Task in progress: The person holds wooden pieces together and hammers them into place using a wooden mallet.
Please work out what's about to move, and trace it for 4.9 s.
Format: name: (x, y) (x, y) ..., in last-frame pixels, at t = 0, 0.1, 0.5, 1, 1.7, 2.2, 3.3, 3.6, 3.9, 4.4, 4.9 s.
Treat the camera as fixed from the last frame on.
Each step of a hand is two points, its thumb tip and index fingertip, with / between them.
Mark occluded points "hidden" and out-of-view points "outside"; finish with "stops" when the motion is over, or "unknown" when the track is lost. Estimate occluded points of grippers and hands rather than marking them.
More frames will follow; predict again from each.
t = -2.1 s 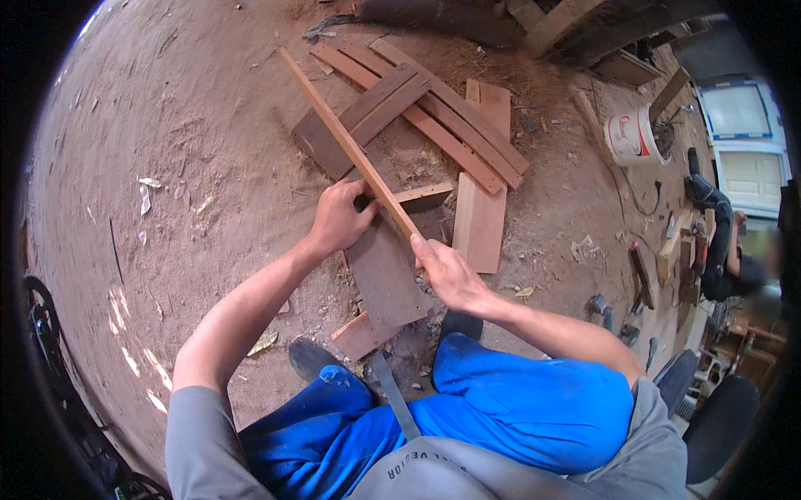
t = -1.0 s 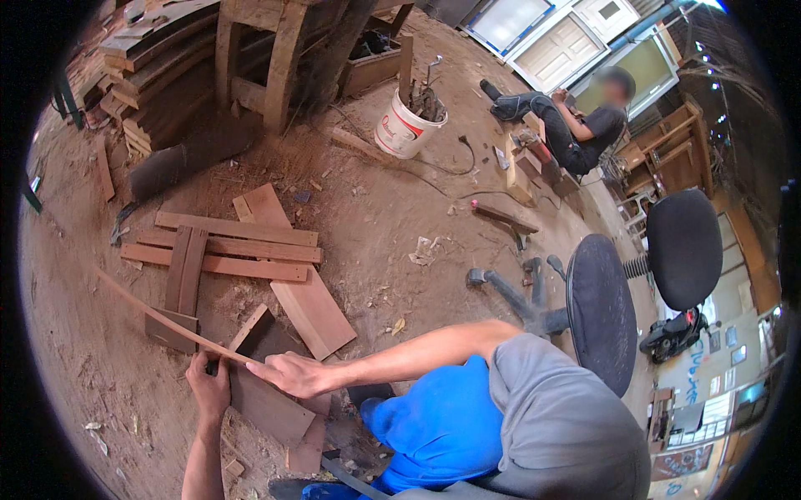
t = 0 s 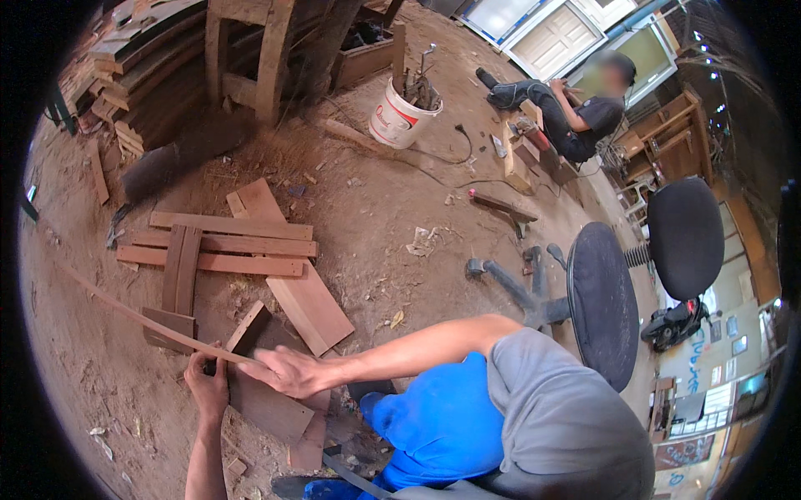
long narrow wooden slat: (153, 325) (143, 306) (141, 309) (133, 314) (128, 300) (176, 338) (308, 215) (313, 203) stops
wooden mallet with drilled block head: hidden hidden hidden hidden hidden hidden (416, 348) (416, 348) (419, 330) (391, 249) (350, 281)
right hand: (250, 372)/(243, 364) (254, 372)/(240, 357) (255, 375)/(232, 358) (261, 378)/(239, 356) (249, 373)/(224, 354) (265, 378)/(239, 357) (380, 259)/(385, 241) (417, 330)/(404, 326) (442, 299)/(434, 298) (423, 267)/(424, 270) (378, 307)/(382, 305)

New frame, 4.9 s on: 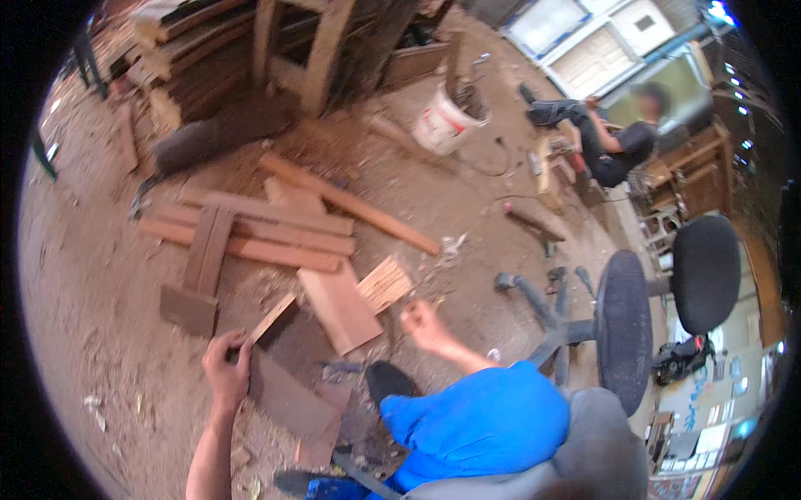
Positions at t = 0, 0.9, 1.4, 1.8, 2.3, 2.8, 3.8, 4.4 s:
wooden mallet with drilled block head: (384, 285) (221, 297) (199, 354) (197, 352) (205, 364) (208, 343) (211, 356) (208, 350)
left hand: (247, 343)/(242, 342) (252, 341)/(245, 335) (251, 345)/(246, 341) (254, 344)/(246, 341) (251, 344)/(245, 340) (254, 349)/(248, 345) (253, 350)/(226, 328) (255, 352)/(227, 325)
right hand: (405, 313)/(409, 311) (316, 306)/(315, 303) (290, 330)/(283, 323) (281, 329)/(271, 318) (289, 336)/(283, 330) (290, 327)/(286, 321) (298, 333)/(291, 328) (286, 336)/(281, 327)

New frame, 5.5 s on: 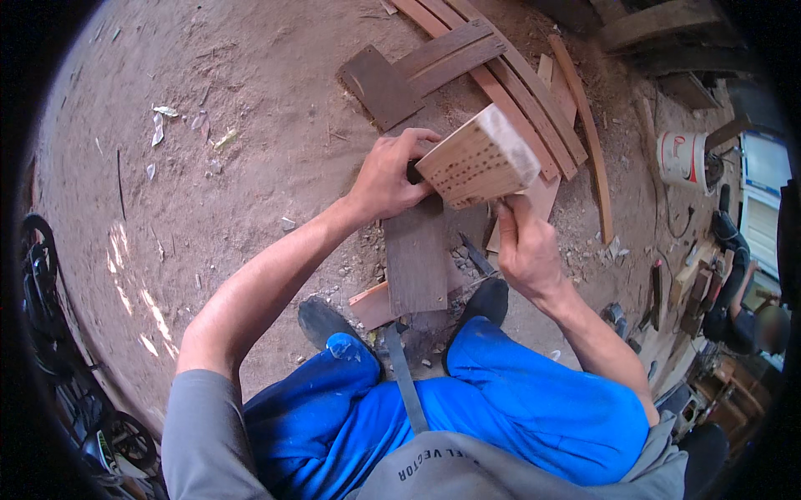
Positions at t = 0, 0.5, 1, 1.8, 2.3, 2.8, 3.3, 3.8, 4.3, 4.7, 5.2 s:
wooden mallet with drilled block head: (478, 159) (471, 164) (438, 154) (495, 123) (508, 137) (508, 140) (510, 143) (524, 135) (507, 159) (499, 198) (489, 203)
left hand: (438, 176)/(436, 137) (434, 178)/(431, 135) (435, 177)/(426, 132) (431, 161)/(422, 145) (433, 161)/(425, 147) (434, 163)/(426, 146) (434, 164)/(427, 146) (436, 162)/(427, 146) (438, 169)/(430, 151) (440, 176)/(432, 153) (439, 177)/(430, 155)
right hand: (510, 208)/(508, 196) (497, 218)/(501, 207) (507, 195)/(468, 210) (515, 186)/(496, 183) (527, 199)/(529, 170) (525, 203)/(529, 173) (528, 200)/(539, 184) (543, 192)/(547, 176) (515, 206)/(518, 194) (499, 242)/(500, 246) (492, 255)/(500, 257)

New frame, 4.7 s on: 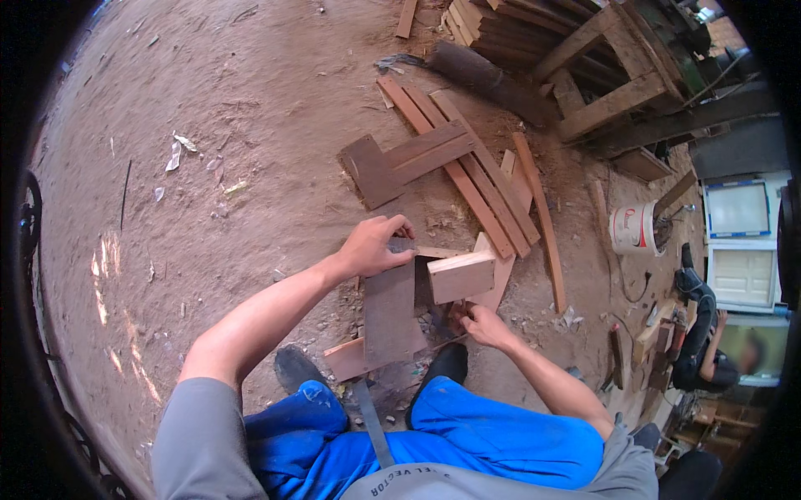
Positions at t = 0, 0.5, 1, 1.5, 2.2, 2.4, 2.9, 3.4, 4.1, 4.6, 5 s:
wooden mallet with drilled block head: (461, 276) (452, 279) (439, 275) (436, 278) (430, 283) stops
right hand: (460, 314)/(461, 318) (453, 324)/(460, 327) (464, 285)/(459, 273) (450, 291)/(453, 275) (445, 289)/(449, 277) (445, 284)/(448, 273) (441, 280)/(447, 270) (442, 269)/(448, 256) (442, 269)/(449, 257) (445, 277)/(451, 262) (443, 287)/(447, 277)

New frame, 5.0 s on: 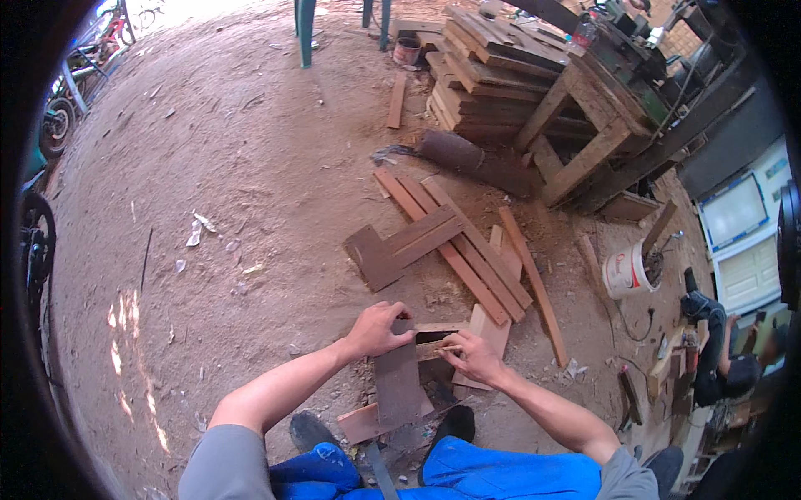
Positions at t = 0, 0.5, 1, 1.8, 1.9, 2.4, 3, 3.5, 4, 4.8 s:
wooden mallet with drilled block head: (432, 352) (450, 359) (454, 373) (445, 357) (448, 356) (457, 381) (445, 360) (446, 367) (440, 369) (457, 312)
right hand: (444, 356)/(447, 348) (469, 357)/(476, 355) (463, 375)/(476, 370) (466, 368)/(481, 365) (468, 369)/(480, 365) (468, 386)/(479, 377) (459, 365)/(461, 358) (484, 385)/(466, 387) (457, 383)/(454, 389) (476, 346)/(476, 337)

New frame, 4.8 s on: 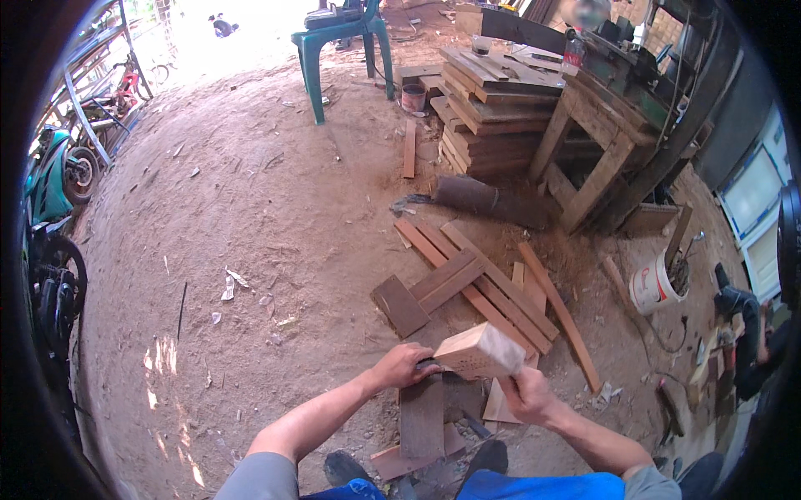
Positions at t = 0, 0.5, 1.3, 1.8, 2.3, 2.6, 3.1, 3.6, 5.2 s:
wooden mallet with drilled block head: (479, 352) (456, 354) (480, 350) (472, 359) (467, 354) (476, 360) (462, 357) stops
right hand: (499, 383)/(499, 374) (480, 381)/(477, 368) (493, 377)/(492, 366) (488, 381)/(487, 371) (487, 382)/(487, 373) (489, 386)/(489, 373) (484, 388)/(483, 370) (487, 385)/(484, 376) (481, 385)/(478, 377)

